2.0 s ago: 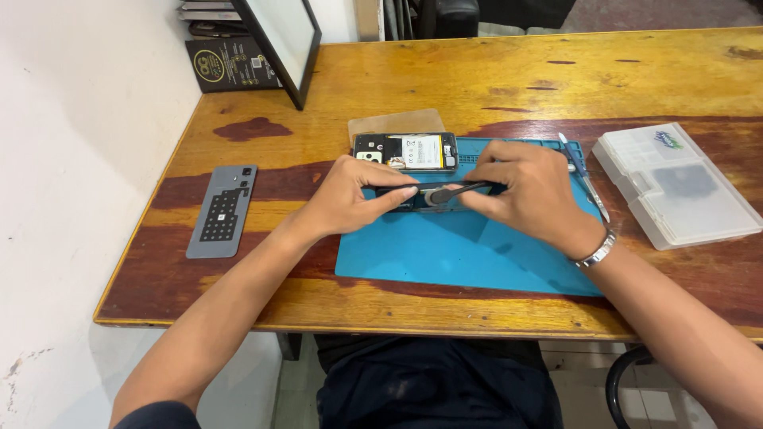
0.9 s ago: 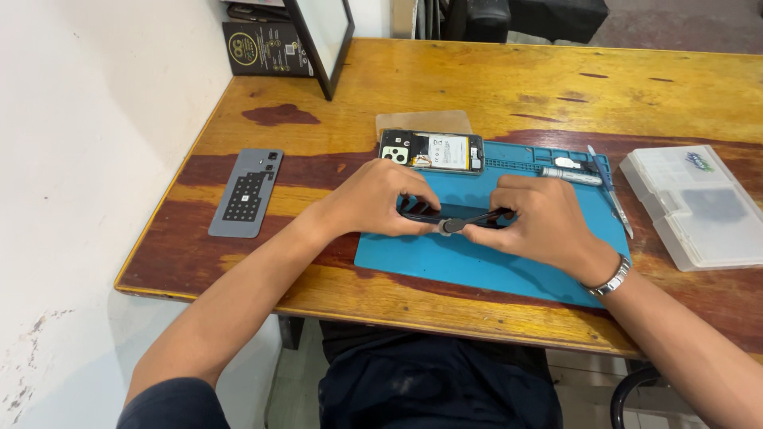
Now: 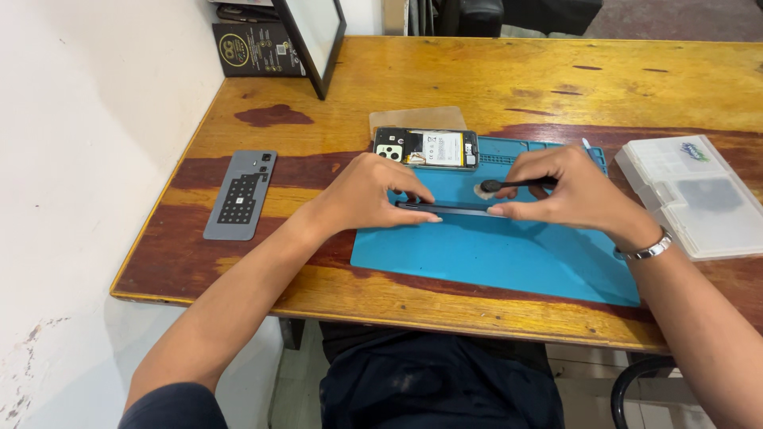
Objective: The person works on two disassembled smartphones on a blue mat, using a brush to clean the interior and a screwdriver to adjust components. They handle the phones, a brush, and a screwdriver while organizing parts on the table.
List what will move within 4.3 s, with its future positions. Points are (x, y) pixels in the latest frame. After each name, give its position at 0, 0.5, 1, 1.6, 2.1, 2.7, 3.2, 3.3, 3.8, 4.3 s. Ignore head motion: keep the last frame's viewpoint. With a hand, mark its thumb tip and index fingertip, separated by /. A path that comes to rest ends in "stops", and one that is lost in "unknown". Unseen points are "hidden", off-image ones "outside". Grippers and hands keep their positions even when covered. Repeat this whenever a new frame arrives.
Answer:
black opened smartphone with exposed battery: (451, 210) (457, 211) (457, 196) (456, 190) (455, 192) (449, 207) (449, 204) stops
black cleaning brush: (531, 184) (522, 195) (519, 180) (505, 163) (512, 175) (478, 218) (478, 225) stops
left hand: (434, 221)/(428, 199) (429, 223)/(426, 203) (436, 201)/(433, 187) (423, 191)/(424, 175) (424, 187)/(427, 172) (446, 222)/(445, 200) (443, 210)/(451, 196) (444, 209)/(449, 195) (444, 213)/(445, 199) (436, 200)/(438, 195)
right hand: (497, 216)/(502, 200) (494, 225)/(500, 219) (493, 203)/(499, 202) (487, 183)/(490, 180) (488, 192)/(490, 185) (464, 220)/(466, 205) (460, 216)/(468, 205) (459, 213)/(467, 202) (459, 217)/(466, 204) (456, 210)/(473, 208)

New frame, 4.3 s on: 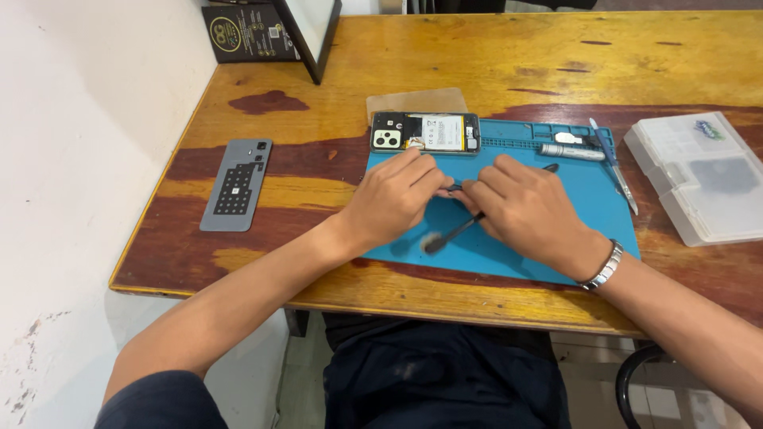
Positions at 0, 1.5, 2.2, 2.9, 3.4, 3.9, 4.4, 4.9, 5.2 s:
black opened smartphone with exposed battery: (453, 188) (445, 178) (373, 123) (376, 123) (375, 125) (372, 125) (366, 120) stops
black cleaning brush: (479, 217) (520, 158) (522, 182) (521, 161) (489, 177) (477, 201) (442, 215) (424, 180) (429, 171)
left hand: (438, 190)/(440, 186) (414, 135)/(419, 148) (322, 81)/(339, 105) (324, 84)/(342, 103) (323, 83)/(342, 104) (319, 81)/(337, 104) (309, 83)/(328, 108) stops
right hand: (460, 201)/(477, 198) (497, 163)/(494, 157) (519, 181)/(524, 187) (507, 173)/(515, 176) (476, 186)/(487, 193) (458, 205)/(471, 210) (425, 220)/(438, 221) (433, 191)/(398, 175) (436, 182)/(401, 163)

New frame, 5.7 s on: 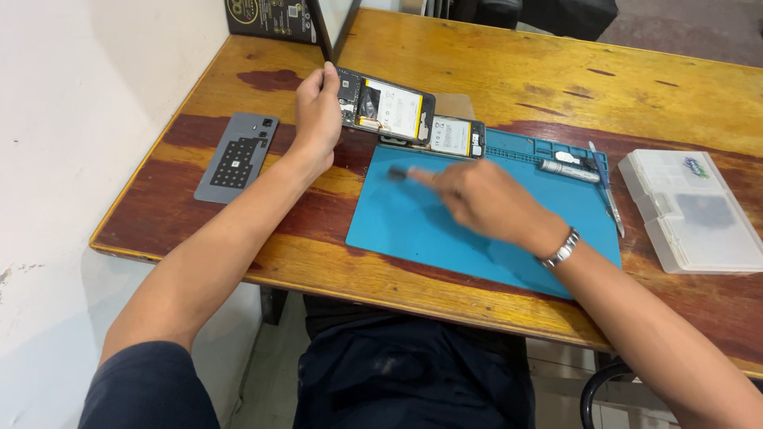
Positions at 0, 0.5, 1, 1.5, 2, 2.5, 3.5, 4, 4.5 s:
black cleaning brush: (432, 182) (404, 215) (397, 229) (399, 229) (406, 239) (528, 150) (501, 153) (438, 208) (425, 234)
right hand: (443, 197)/(406, 176) (425, 221)/(381, 203) (405, 234)/(370, 220) (409, 234)/(375, 220) (416, 247)/(377, 229) (517, 158)/(507, 149) (493, 159)/(490, 159) (432, 216)/(428, 214) (426, 241)/(424, 239)

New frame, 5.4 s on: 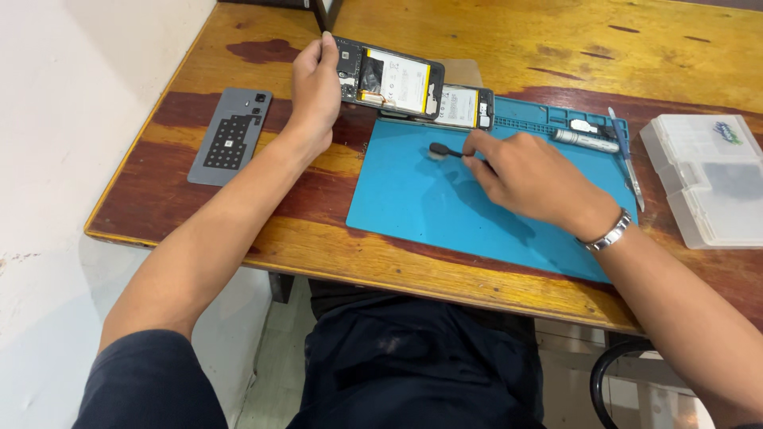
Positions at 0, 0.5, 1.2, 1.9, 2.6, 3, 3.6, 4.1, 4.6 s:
black opened smartphone with exposed battery: (387, 79) (387, 77) (390, 79) (385, 80) (390, 86) (388, 87) (388, 89) (386, 88) (385, 99)
black cleaning brush: (477, 158) (463, 161) (455, 163) (533, 184) (484, 256) (535, 225) (592, 250) (612, 213) (639, 225)
left hand: (328, 33)/(348, 60) (327, 34)/(346, 62) (329, 35)/(347, 65) (327, 36)/(348, 62) (331, 44)/(348, 71) (332, 43)/(350, 73) (331, 45)/(349, 71) (334, 45)/(352, 69) (334, 53)/(348, 81)
right hand: (465, 160)/(466, 155) (457, 171)/(457, 161) (464, 175)/(422, 148) (539, 187)/(508, 152) (493, 270)/(463, 226) (543, 240)/(517, 199) (595, 262)/(580, 223) (610, 219)/(590, 183) (624, 222)/(607, 184)

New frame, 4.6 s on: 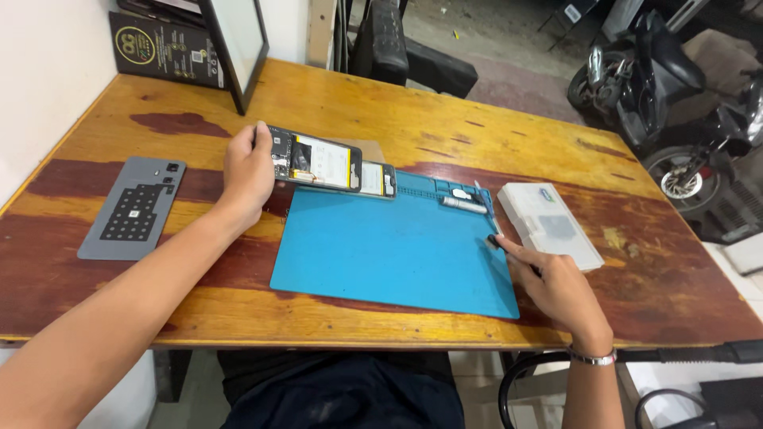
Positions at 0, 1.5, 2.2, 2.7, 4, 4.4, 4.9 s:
black cleaning brush: (522, 260) (529, 270) (523, 260) (503, 264) (448, 279) (461, 270) (458, 278)
right hand: (512, 258)/(497, 229) (524, 271)/(518, 248) (522, 267)/(509, 242) (504, 274)/(488, 246) (462, 297)/(430, 260) (465, 287)/(445, 252) (460, 289)/(443, 261)

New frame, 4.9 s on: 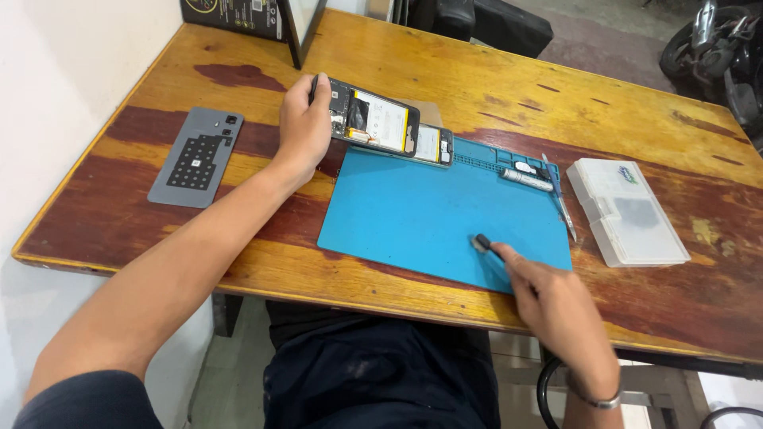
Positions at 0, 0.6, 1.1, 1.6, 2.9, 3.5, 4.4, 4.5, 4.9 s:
black opened smartphone with exposed battery: (371, 118) (372, 119) (380, 118) (384, 126) (458, 226) (448, 226) stops
black cleaning brush: (508, 262) (485, 271) (470, 260) (470, 275) (517, 194) stops
silver precision screwdriver: (526, 180) (526, 180) (526, 180) (526, 180) hidden (525, 184) (560, 139) (552, 131) (504, 154)
left hand: (324, 74)/(333, 98) (325, 74)/(335, 100) (332, 76)/(341, 96) (337, 80)/(347, 103) (424, 214)/(428, 187) (347, 132)/(347, 126) (369, 145)/(363, 143) (394, 142)/(390, 149) (424, 145)/(412, 172)
right hand: (511, 273)/(496, 242) (484, 289)/(465, 255) (462, 270)/(437, 243) (464, 285)/(435, 251) (487, 213)/(476, 200) (538, 187)/(538, 171) (556, 142)/(568, 132) (549, 135)/(568, 115) (500, 160)/(538, 128)

